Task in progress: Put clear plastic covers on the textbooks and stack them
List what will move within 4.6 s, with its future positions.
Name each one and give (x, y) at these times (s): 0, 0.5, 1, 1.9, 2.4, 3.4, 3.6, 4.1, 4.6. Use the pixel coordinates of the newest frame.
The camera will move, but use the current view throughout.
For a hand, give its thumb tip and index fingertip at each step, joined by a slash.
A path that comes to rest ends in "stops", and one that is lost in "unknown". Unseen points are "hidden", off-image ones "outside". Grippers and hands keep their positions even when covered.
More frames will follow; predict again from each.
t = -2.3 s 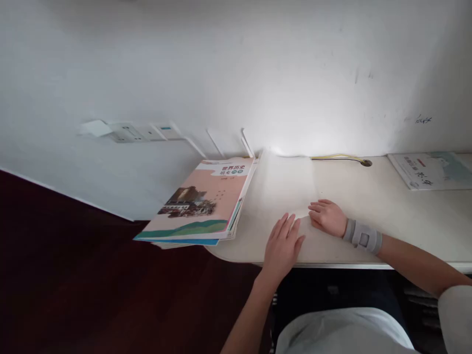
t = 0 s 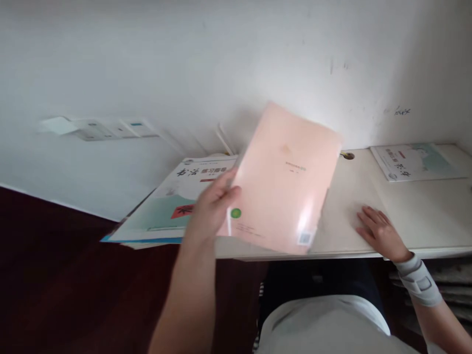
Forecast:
pink history textbook: (256, 202) (284, 204) (288, 207) (288, 206) (302, 207) (304, 207) (303, 208) (306, 206) (308, 207)
clear plastic book cover: (336, 206) (317, 199) (316, 200) (296, 203) (293, 201) (296, 205) stops
right hand: (359, 229)/(358, 215) (360, 228)/(357, 215) (356, 227)/(354, 214) (352, 229)/(359, 214) (363, 223)/(361, 215) (361, 222)/(362, 213) (363, 222)/(363, 217) (370, 219)/(369, 221) (373, 219)/(369, 218)

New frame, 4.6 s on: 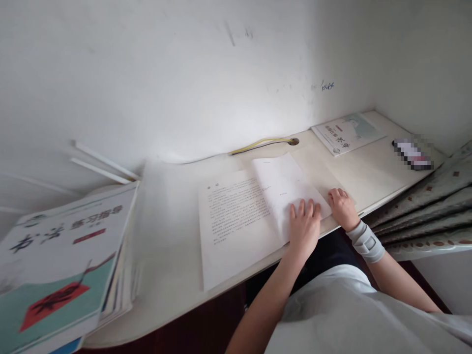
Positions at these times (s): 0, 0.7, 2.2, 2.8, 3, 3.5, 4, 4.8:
pink history textbook: (264, 211) (265, 209) (266, 210) (268, 210) (268, 210) (269, 207) stops
clear plastic book cover: (252, 214) (253, 212) (256, 212) (256, 211) (256, 211) (256, 210) (257, 210) (259, 208)
left hand: (315, 217)/(319, 206) (318, 215)/(321, 203) (322, 222)/(327, 211) (291, 237)/(302, 223) (293, 234)/(305, 223) (291, 233)/(301, 212) (291, 231)/(301, 208) (299, 226)/(307, 213)
right hand: (331, 197)/(328, 197) (326, 197)/(327, 193) (326, 192)/(325, 188) (330, 215)/(332, 199) (331, 216)/(332, 199) (334, 210)/(336, 194) (332, 209)/(335, 192) (329, 210)/(333, 192)

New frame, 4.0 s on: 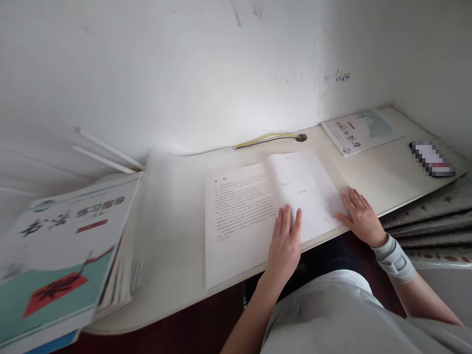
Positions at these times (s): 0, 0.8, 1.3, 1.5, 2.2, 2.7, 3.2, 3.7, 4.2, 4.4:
pink history textbook: (273, 207) (274, 205) (274, 205) (276, 205) (279, 200) (282, 198) (288, 197) (288, 198) (277, 186) (312, 176)
clear plastic book cover: (258, 209) (261, 207) (261, 208) (263, 206) (264, 203) (265, 201) (268, 202) (272, 202) (260, 192) (276, 178)
left hand: (292, 234)/(305, 212) (301, 230)/(310, 216) (292, 236)/(292, 211) (291, 234)/(300, 211) (305, 225)/(314, 210) (318, 223)/(328, 213) (281, 216)/(277, 197) (219, 220)/(218, 216) (237, 167)/(242, 175) (262, 159)/(266, 166)
right hand: (337, 214)/(342, 196) (335, 214)/(339, 196) (321, 213)/(321, 193) (334, 196)/(338, 179) (336, 195)/(339, 180) (336, 196)/(338, 180) (332, 198)/(334, 180) (293, 226)/(289, 209) (307, 191)/(286, 180) (344, 155)/(301, 165)

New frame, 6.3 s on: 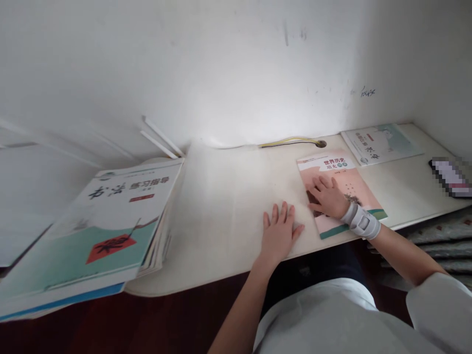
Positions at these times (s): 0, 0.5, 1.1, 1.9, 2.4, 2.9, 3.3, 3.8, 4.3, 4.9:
pink history textbook: (339, 192) (334, 195) (333, 193) (322, 188) (324, 190) (331, 190) (330, 191) (325, 193) (317, 195) (312, 197)
clear plastic book cover: (284, 198) (278, 200) (274, 200) (286, 194) (283, 195) (283, 194) (283, 194) (281, 196) stops
left hand: (300, 225)/(293, 208) (321, 238)/(308, 211) (318, 235)/(310, 210) (268, 220)/(266, 205) (279, 231)/(273, 219) (269, 227)/(273, 228) (282, 220)/(267, 207) (272, 216)/(270, 205) (262, 219)/(265, 219) (267, 222)/(268, 223)
right hand: (310, 203)/(307, 186) (373, 200)/(370, 193) (370, 195)/(362, 186) (309, 226)/(289, 216) (315, 229)/(299, 223) (321, 225)/(309, 219) (319, 225)/(306, 220) (314, 228)/(301, 223) (296, 234)/(283, 228) (280, 182)/(279, 168)

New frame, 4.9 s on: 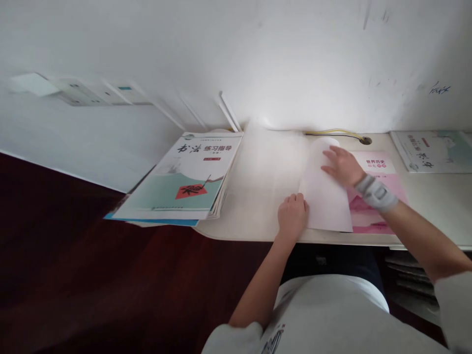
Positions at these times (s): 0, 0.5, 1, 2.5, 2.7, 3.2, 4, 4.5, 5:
left hand: (302, 203)/(302, 204) (302, 202)/(303, 205) (301, 204)/(302, 207) (320, 235)/(325, 231) (316, 231)/(322, 228) (317, 228)/(327, 220) (315, 230)/(323, 223) (326, 229)/(335, 216) (326, 232)/(334, 217)
right hand: (322, 169)/(322, 155) (323, 158)/(324, 148) (318, 148)/(316, 146) (322, 158)/(323, 147) (324, 157)/(325, 145) (322, 179)/(326, 159) (321, 189)/(319, 166) (320, 189)/(318, 166) (318, 192)/(316, 169)

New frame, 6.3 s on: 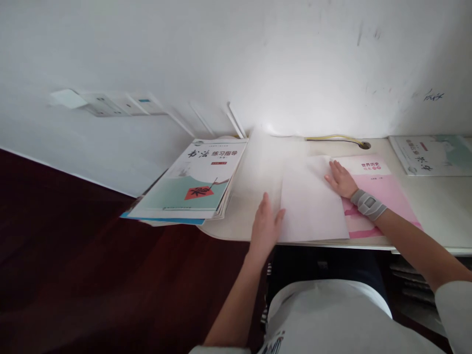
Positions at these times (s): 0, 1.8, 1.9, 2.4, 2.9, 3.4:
pink history textbook: (341, 196) (377, 193) (377, 193) (376, 192) (374, 192) (386, 190)
clear plastic book cover: (313, 190) (380, 191) (380, 191) (380, 189) (375, 190) (384, 187)
left hand: (285, 212)/(272, 194) (400, 201)/(388, 174) (407, 205)/(395, 176) (390, 209)/(383, 182) (383, 212)/(376, 186) (379, 207)/(372, 180)
right hand: (325, 177)/(328, 163) (427, 183)/(392, 181) (425, 186)/(400, 183) (437, 201)/(432, 191) (385, 229)/(382, 239) (422, 224)/(424, 214)

